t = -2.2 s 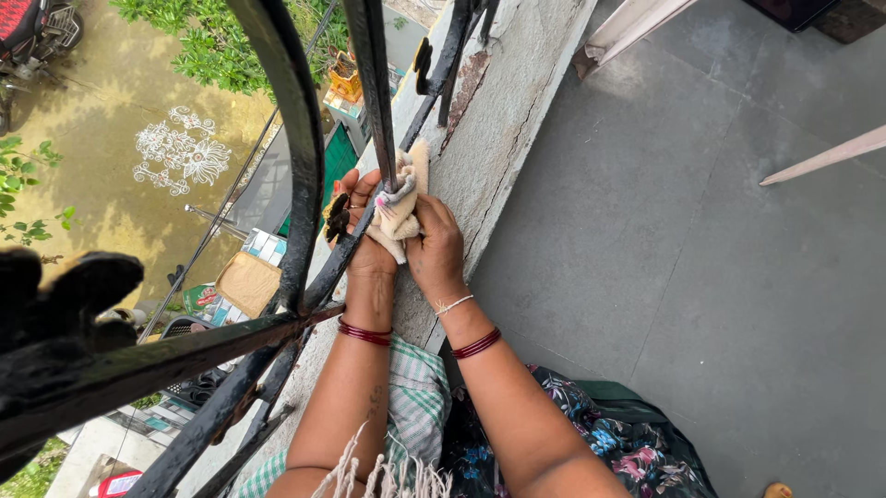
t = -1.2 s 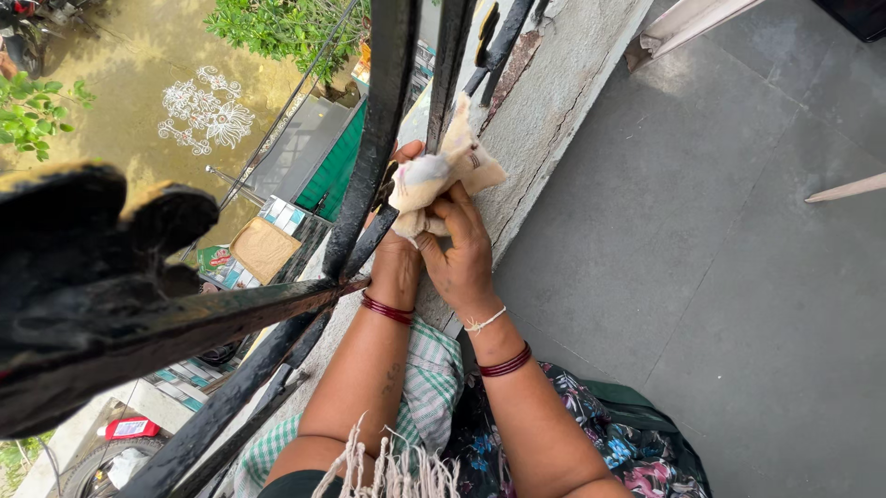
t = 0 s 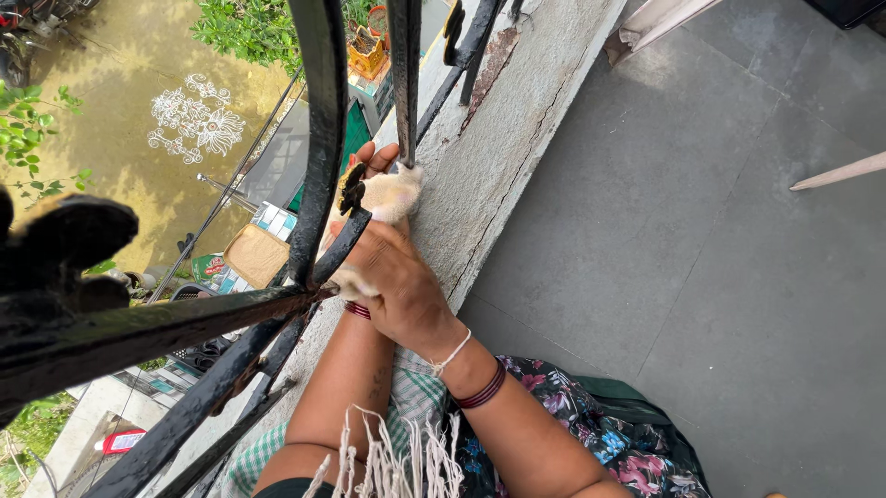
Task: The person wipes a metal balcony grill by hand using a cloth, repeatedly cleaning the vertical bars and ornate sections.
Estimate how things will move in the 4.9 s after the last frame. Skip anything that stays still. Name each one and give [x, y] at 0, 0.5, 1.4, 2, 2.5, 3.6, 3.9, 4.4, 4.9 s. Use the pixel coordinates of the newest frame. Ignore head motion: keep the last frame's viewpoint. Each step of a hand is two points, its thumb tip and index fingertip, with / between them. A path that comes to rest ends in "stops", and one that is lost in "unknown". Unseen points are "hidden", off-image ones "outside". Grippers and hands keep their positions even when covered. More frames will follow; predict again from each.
cream cleaning cloth with animal face: [385, 202] [479, 179] [404, 186] [395, 202] [350, 313] [339, 319] [349, 301] [417, 190] [412, 208]
left hand: [342, 184]/[362, 152] [355, 166]/[373, 147] [355, 167]/[374, 146] [351, 178]/[371, 151] [347, 186]/[359, 156] [348, 177]/[362, 157] [347, 180]/[366, 156] [359, 164]/[378, 152] [360, 165]/[379, 151]
right hand: [349, 279]/[338, 250] [464, 197]/[467, 174] [423, 222]/[413, 185] [389, 242]/[386, 217] [340, 342]/[359, 307] [331, 337]/[346, 278] [335, 321]/[344, 268] [403, 210]/[458, 146] [407, 217]/[434, 165]

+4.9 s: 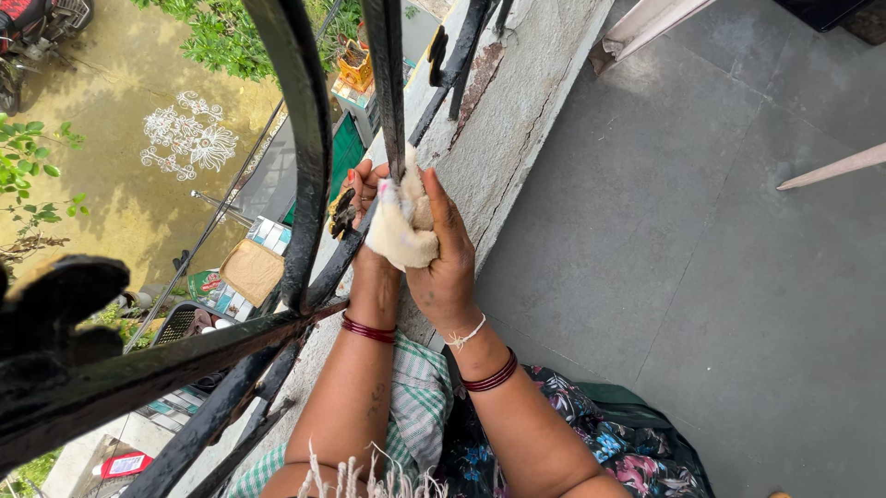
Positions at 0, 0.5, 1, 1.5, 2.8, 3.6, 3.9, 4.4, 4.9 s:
cream cleaning cloth with animal face: [403, 221] [406, 226] [386, 230] [386, 238] [361, 253] [407, 203] [386, 148] [380, 208] [387, 176]
left hand: [352, 178]/[371, 164] [353, 179]/[369, 166] [355, 184]/[363, 166] [353, 182]/[366, 172] [336, 199]/[351, 169] [381, 177]/[392, 147] [379, 175]/[389, 145] [370, 190]/[381, 161] [372, 169]/[380, 139]
right hand: [399, 230]/[424, 178] [408, 226]/[416, 179] [397, 231]/[406, 183] [381, 239]/[414, 178] [342, 287]/[343, 239] [370, 219]/[409, 172] [406, 128]/[430, 61] [369, 190]/[378, 161] [387, 140]/[381, 86]

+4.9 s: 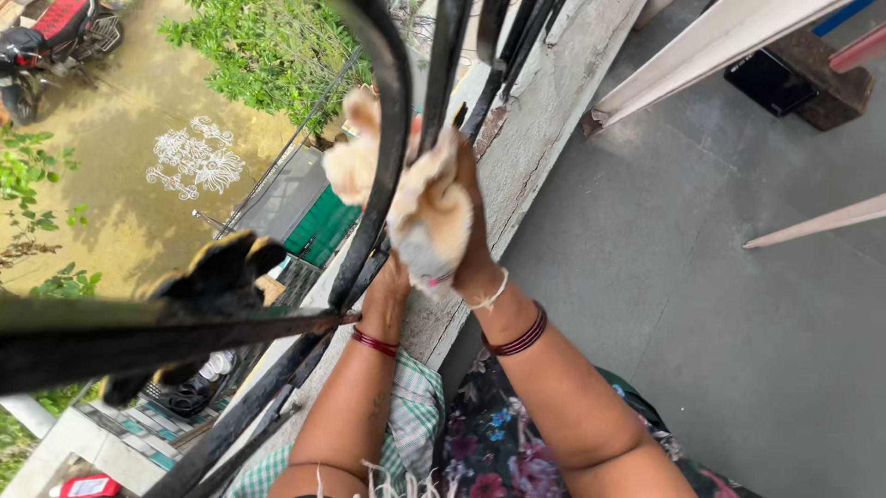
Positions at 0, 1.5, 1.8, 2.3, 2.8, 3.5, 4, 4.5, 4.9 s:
cream cleaning cloth with animal face: [419, 208] [414, 250] [406, 248] [414, 235] [404, 263] [419, 253] [454, 199] [412, 226] [470, 168]
left hand: [399, 200]/[406, 175] [399, 224]/[396, 196] [393, 221]/[392, 198] [408, 234]/[414, 203] [400, 234]/[412, 205] [408, 213]/[368, 183] [412, 221]/[414, 194] [429, 211]/[415, 194] [383, 196]/[388, 192]
right hand: [422, 179]/[421, 138] [399, 265]/[433, 201] [422, 229]/[435, 176] [416, 240]/[423, 207] [411, 262]/[419, 215] [430, 233]/[422, 197] [454, 198]/[459, 165] [424, 222]/[420, 193] [472, 185]/[482, 140]

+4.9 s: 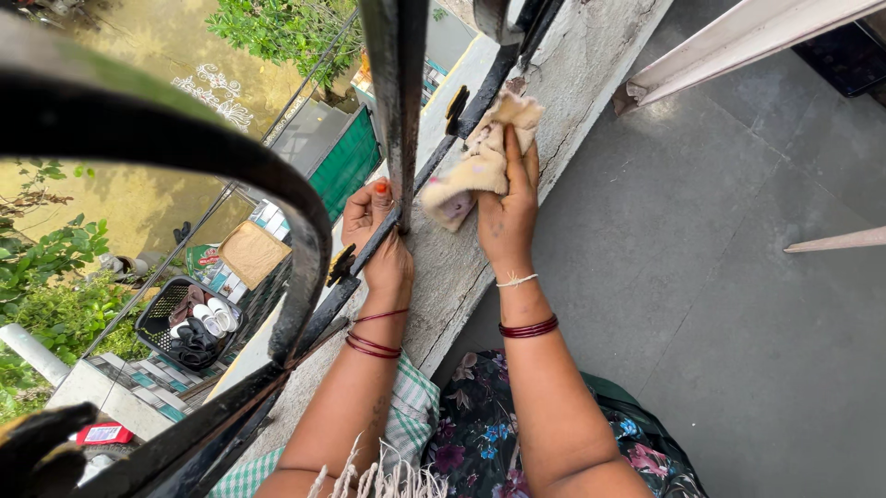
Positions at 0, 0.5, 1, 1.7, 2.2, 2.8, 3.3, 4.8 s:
cream cleaning cloth with animal face: [475, 163] [424, 201] [421, 198] [405, 244] [399, 242] [394, 246] [347, 326] [405, 237]
left hand: [374, 188]/[381, 183] [338, 192]/[361, 175] [354, 183]/[371, 173] [353, 181]/[372, 170] [349, 182]/[368, 170] [353, 184]/[370, 175] stops
right hand: [476, 183]/[491, 131] [431, 216]/[417, 191] [439, 224]/[413, 196] [394, 246]/[425, 180] [402, 230]/[425, 199] [392, 231]/[419, 206] [333, 322]/[341, 293] [394, 240]/[422, 217]

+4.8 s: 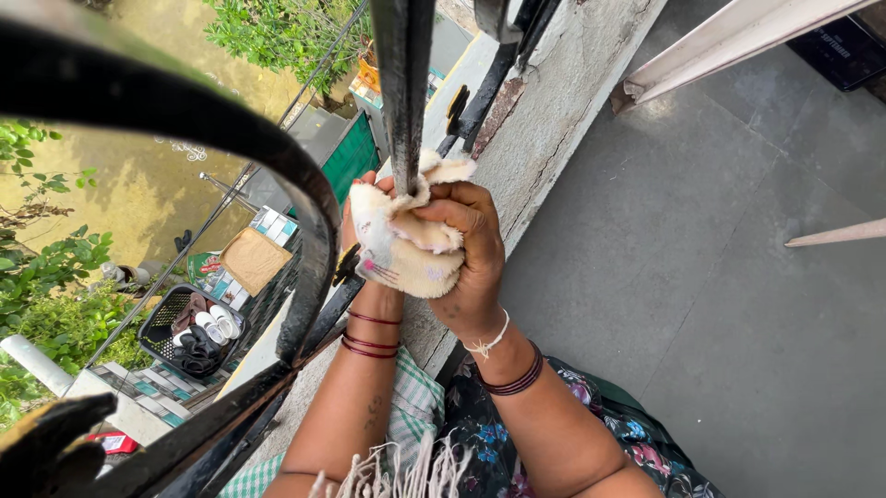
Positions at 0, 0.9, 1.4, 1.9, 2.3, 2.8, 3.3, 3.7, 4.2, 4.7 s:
cream cleaning cloth with animal face: [407, 238] [395, 248] [451, 193] [426, 198] [450, 179] [432, 214] [412, 232] [408, 234] [395, 270] [403, 245]
right hand: [396, 240]/[424, 218] [398, 240]/[409, 192] [450, 196]/[466, 142] [432, 231]/[404, 187] [473, 184]/[452, 137] [437, 226]/[429, 179] [396, 235]/[423, 194] [395, 232]/[428, 209] [381, 267]/[406, 237] [400, 235]/[414, 230]

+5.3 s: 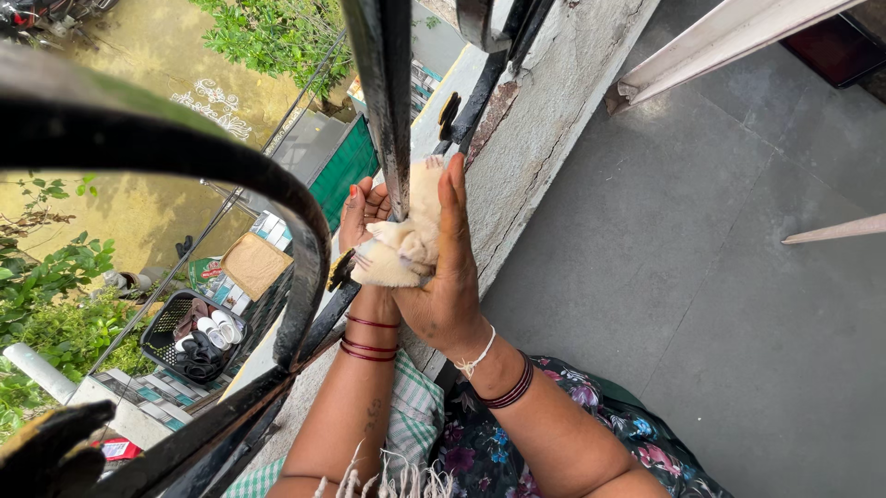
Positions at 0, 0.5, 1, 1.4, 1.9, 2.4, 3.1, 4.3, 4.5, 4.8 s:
cream cleaning cloth with animal face: [404, 241] [394, 254] [396, 250] [370, 237] [412, 262] [387, 221] [387, 250] [368, 251] [407, 256] [381, 234]
left hand: [350, 193]/[368, 185] [346, 190]/[361, 183] [360, 177]/[380, 166] [355, 175]/[379, 165] [376, 212]/[392, 202] [393, 186]/[385, 174] [404, 201]/[394, 197] [394, 193]/[397, 187] stops
right hand: [376, 257]/[438, 184] [404, 242]/[408, 209] [399, 243]/[425, 198] [378, 243]/[398, 201] [400, 282]/[431, 229] [387, 227]/[405, 195] [392, 266]/[426, 206] [359, 268]/[359, 251] [408, 262]/[441, 239] [376, 241]/[399, 209]

